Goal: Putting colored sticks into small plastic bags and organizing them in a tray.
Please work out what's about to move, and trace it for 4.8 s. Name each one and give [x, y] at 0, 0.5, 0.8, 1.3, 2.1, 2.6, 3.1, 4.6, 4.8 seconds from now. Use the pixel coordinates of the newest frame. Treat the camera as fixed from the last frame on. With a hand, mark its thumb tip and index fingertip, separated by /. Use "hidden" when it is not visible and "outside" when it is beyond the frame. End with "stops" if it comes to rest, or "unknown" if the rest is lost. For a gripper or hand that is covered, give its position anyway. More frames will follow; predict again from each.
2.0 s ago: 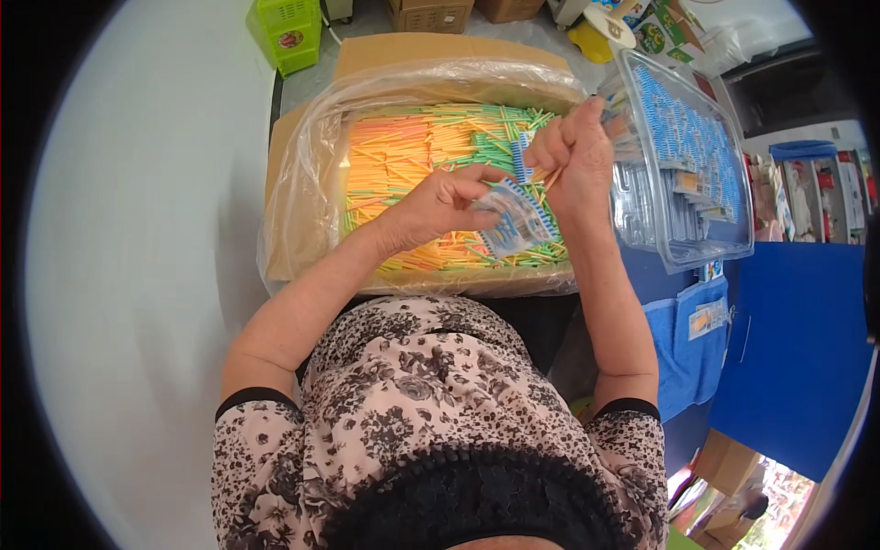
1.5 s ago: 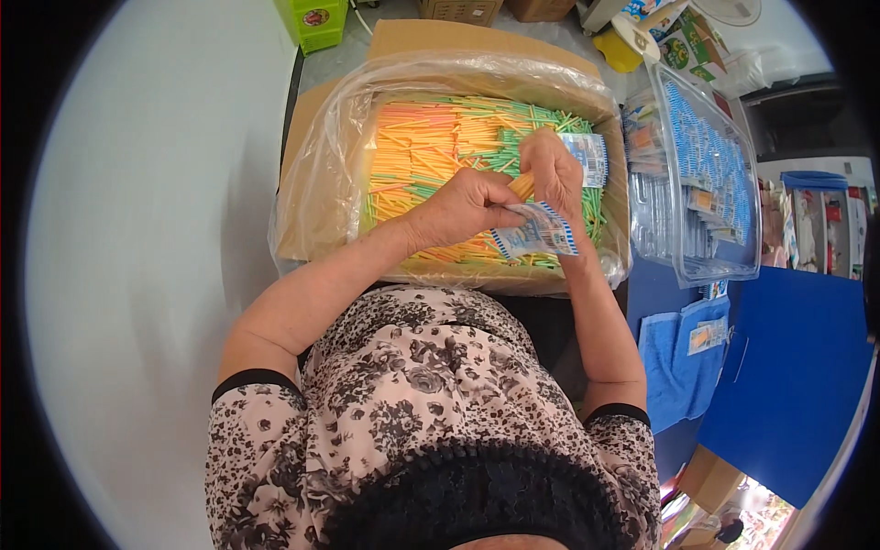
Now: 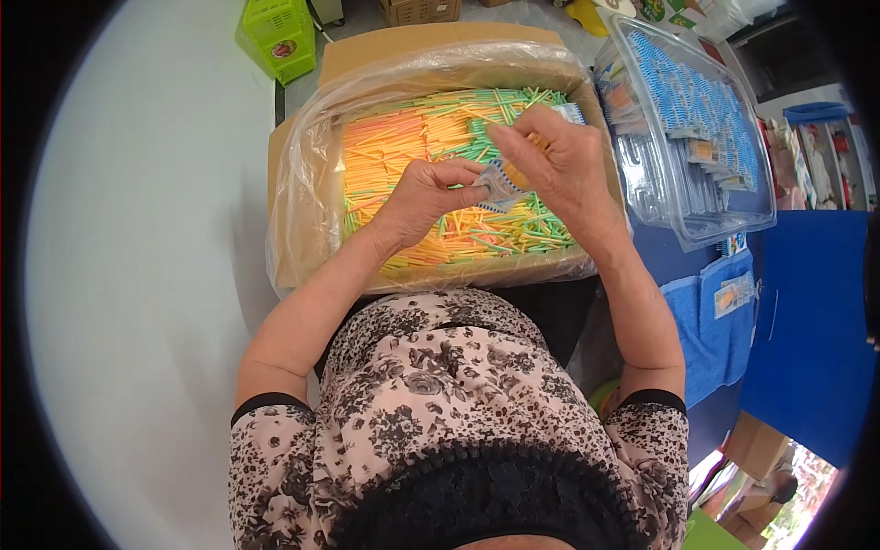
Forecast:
small blue-striped plastic bag: [498, 187] [507, 191] [669, 283] [730, 294] [726, 301] stops
bunch of orange sticks: [523, 165] [502, 202] [659, 289] [722, 300] stops
small blue-striped plastic bag: [562, 136] [562, 136] [562, 136] [562, 136] [558, 128] [401, 96] [451, 232] [442, 237] [442, 237]
left hand: [485, 195]/[493, 185] [488, 191]/[497, 187] [445, 183]/[455, 170] [491, 177]/[488, 159] [533, 126]/[529, 126] [391, 96]/[397, 102] [445, 231]/[438, 218] [443, 133]/[439, 120] [458, 152]/[460, 143]
right hand: [504, 136]/[522, 145] [528, 194]/[531, 177] [684, 281]/[690, 267] [746, 294]/[760, 295] [611, 262]/[623, 245] [457, 151]/[463, 141] [422, 130]/[419, 118] [422, 135]/[424, 137] [441, 146]/[441, 140]

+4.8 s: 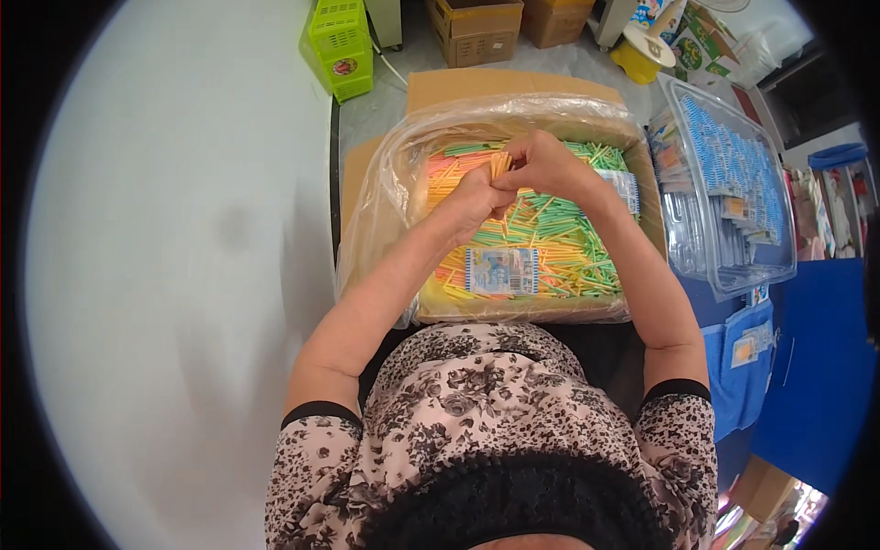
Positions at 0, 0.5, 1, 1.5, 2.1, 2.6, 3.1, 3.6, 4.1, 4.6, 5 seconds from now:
small blue-striped plastic bag: [502, 271] [502, 271] [502, 271] [502, 271] [502, 271] [502, 271] [499, 268] [521, 241] [532, 222] [537, 208] [543, 224]
bunch of pink-orange sticks: [500, 168] [491, 173] [440, 147] [453, 153] [485, 187] [495, 180] [558, 195] [560, 275] [571, 281] [603, 241] [577, 217]
left hand: [520, 191]/[522, 183] [509, 167]/[519, 165] [459, 130]/[461, 142] [470, 137]/[486, 149] [501, 171]/[514, 171] [518, 188]/[523, 187] [517, 246]/[517, 218] [524, 223]/[517, 227] [522, 211]/[524, 213] [527, 218]/[525, 212] [534, 230]/[537, 220]
right hand: [505, 184]/[504, 178] [488, 215]/[481, 134] [496, 212]/[509, 205] [510, 181]/[511, 182] [492, 222]/[478, 160] [497, 197]/[508, 150] [559, 163]/[565, 178] [541, 250]/[558, 258] [557, 253]/[571, 259] [591, 198]/[608, 225] [568, 174]/[585, 198]

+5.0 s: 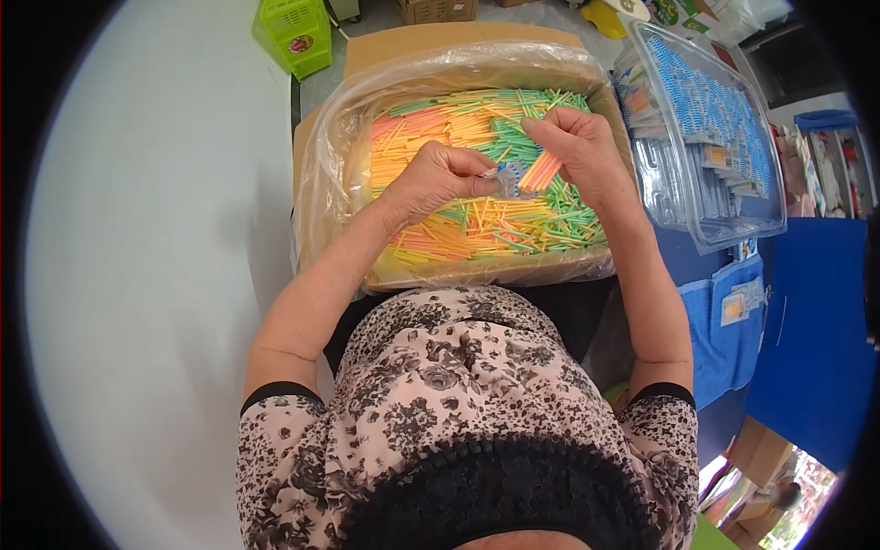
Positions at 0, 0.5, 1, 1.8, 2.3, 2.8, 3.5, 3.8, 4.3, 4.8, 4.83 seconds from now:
small blue-striped plastic bag: [506, 179] [510, 173] [497, 155] [736, 297] [741, 299] stops
bunch of pink-orange sticks: [543, 169] [545, 163] [490, 167] [731, 302] [731, 305] stops
small blue-striped plastic bag: [576, 140] [576, 140] [576, 140] [576, 140] [576, 140] [582, 129] [465, 207] [470, 234] [467, 226] stops
left hand: [496, 186]/[500, 176] [500, 184]/[501, 175] [484, 148]/[498, 161] [449, 147]/[455, 147] [551, 136]/[543, 115] [551, 125]/[546, 117] [460, 192]/[458, 194] [470, 231]/[458, 221] [491, 227]/[481, 202] [539, 170]/[540, 153] [539, 172]/[541, 157]
right hand: [528, 123]/[550, 147] [534, 119]/[552, 142] [516, 122]/[529, 124] [745, 303]/[748, 297] [747, 288]/[758, 279] [675, 284]/[682, 276] [521, 168]/[520, 156] [522, 171]/[518, 167] [515, 174]/[513, 174] [519, 153]/[522, 157] [518, 154]/[522, 157]

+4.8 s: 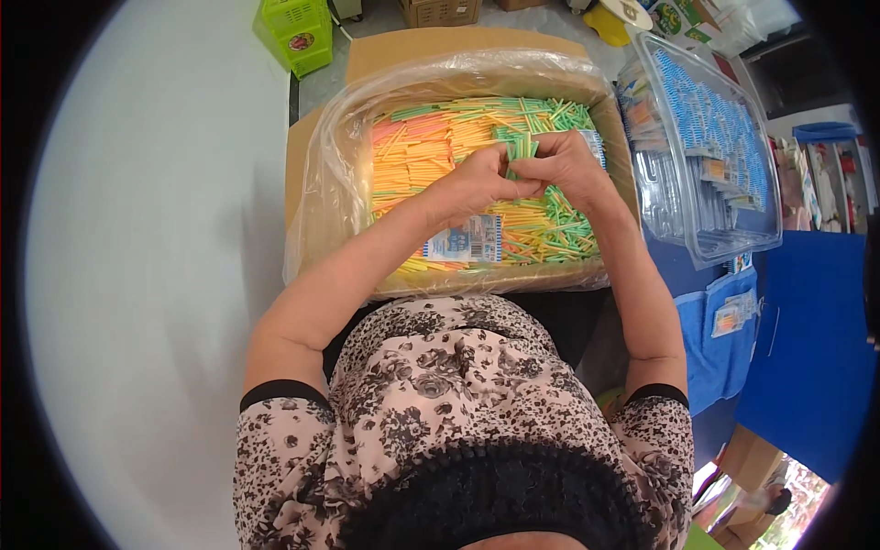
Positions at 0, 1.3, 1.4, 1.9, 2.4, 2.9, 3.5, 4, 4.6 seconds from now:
small blue-striped plastic bag: [463, 238] [463, 238] [463, 238] [463, 238] [463, 238] [463, 238] [466, 240] [495, 204] [515, 194]
bunch of green sticks: [520, 151] [496, 157] [497, 157] [434, 127] [497, 164] [515, 159] [534, 241] [536, 236] [575, 215]
left hand: [535, 183]/[538, 168] [516, 144]/[534, 147] [517, 143]/[534, 148] [449, 104]/[463, 114] [515, 149]/[523, 153] [542, 189]/[539, 172] [464, 236]/[463, 209] [501, 204]/[506, 203] [500, 198]/[503, 189]
right hand: [516, 164]/[519, 167] [513, 163]/[507, 164] [512, 168]/[508, 170] [532, 185]/[538, 174] [497, 204]/[490, 124] [493, 173]/[512, 146] [523, 212]/[539, 217] [516, 206]/[536, 213] [563, 175]/[581, 200]

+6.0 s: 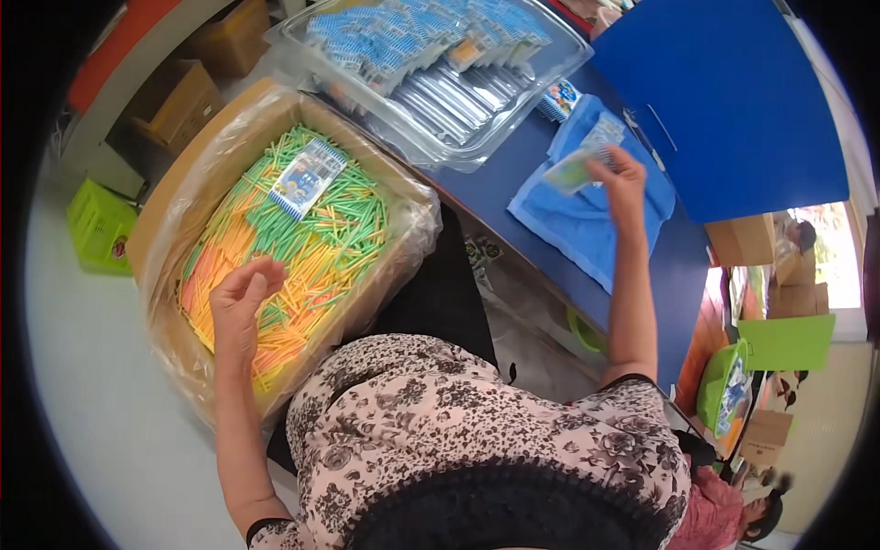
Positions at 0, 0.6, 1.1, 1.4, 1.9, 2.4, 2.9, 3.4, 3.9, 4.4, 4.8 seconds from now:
small blue-striped plastic bag: [577, 168] [599, 161] [597, 172] stops
bunch of green sticks: [571, 176] [595, 171] [594, 176] stops
small blue-striped plastic bag: [308, 177] [308, 177] [309, 166] [297, 202] [153, 296] [133, 339] [150, 351] [234, 316] [255, 310] [210, 296] [215, 302]
bunch of yellow-orange sticks: hidden hidden hidden hidden hidden [235, 273] [243, 261] [236, 240] [271, 246] [348, 241] [304, 234]
left hand: [261, 271]/[270, 260] [313, 180]/[295, 158] [305, 168]/[286, 158] [309, 191]/[305, 185] [169, 269]/[178, 261] [156, 301]/[163, 287] [177, 319]/[186, 309] [274, 274]/[278, 266] [293, 282]/[300, 274] [265, 268]/[266, 264] [269, 263]/[270, 255]
right hand: [589, 163]/[590, 149] [598, 151]/[608, 135] [574, 184]/[577, 169] [376, 195]/[375, 168] [249, 246]/[249, 236] [247, 270]/[247, 270] [248, 265]/[251, 260] [237, 261]/[238, 254] [250, 249]/[260, 238] [309, 229]/[338, 231] [263, 208]/[290, 217]

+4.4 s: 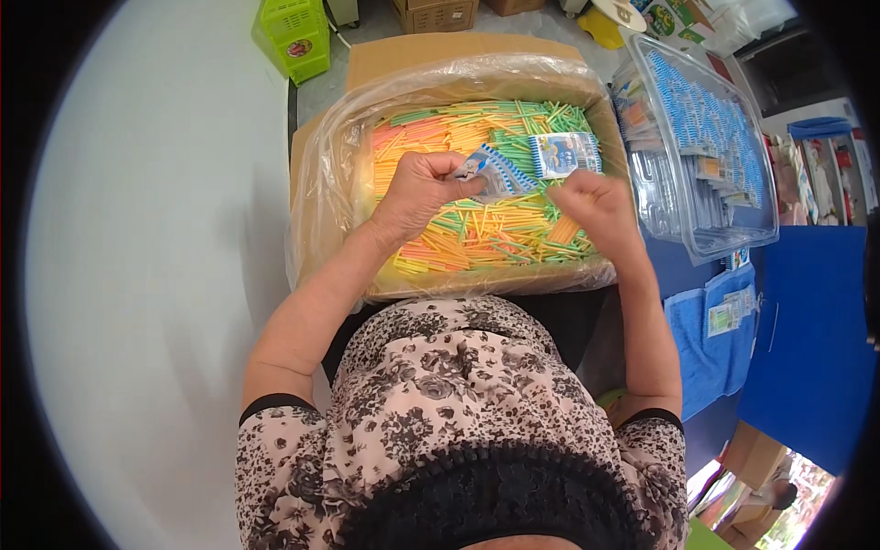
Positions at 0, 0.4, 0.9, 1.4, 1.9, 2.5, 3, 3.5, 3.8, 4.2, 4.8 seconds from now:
small blue-striped plastic bag: [495, 173] [496, 181] [503, 199] [592, 191] stops
bunch of yellow-orange sticks: [567, 227] [558, 196] [579, 219] [610, 248] [580, 208] [561, 180] [566, 185] [565, 189] [532, 199] [526, 209] [723, 318]
small blue-striped plastic bag: [565, 154] [565, 154] [565, 154] [609, 156] [552, 193] [545, 198] [546, 200] [545, 201] [547, 197] [558, 196] [733, 314]
left hand: [480, 186]/[480, 185] [485, 186]/[487, 180] [486, 179]/[483, 184] [569, 145]/[566, 137] [509, 195]/[512, 188] [516, 207]/[519, 199] [515, 208]/[519, 199] [517, 209]/[522, 198] [516, 196]/[521, 194] [518, 192]/[525, 198] [504, 197]/[512, 189]
right hand: [547, 193]/[563, 213] [544, 150]/[557, 175] [573, 180]/[580, 200] [617, 212]/[618, 233] [576, 162]/[582, 185] [552, 140]/[566, 159] [553, 144]/[570, 166] [556, 145]/[569, 165] [533, 165]/[551, 166] [537, 204]/[565, 157] [737, 322]/[746, 315]

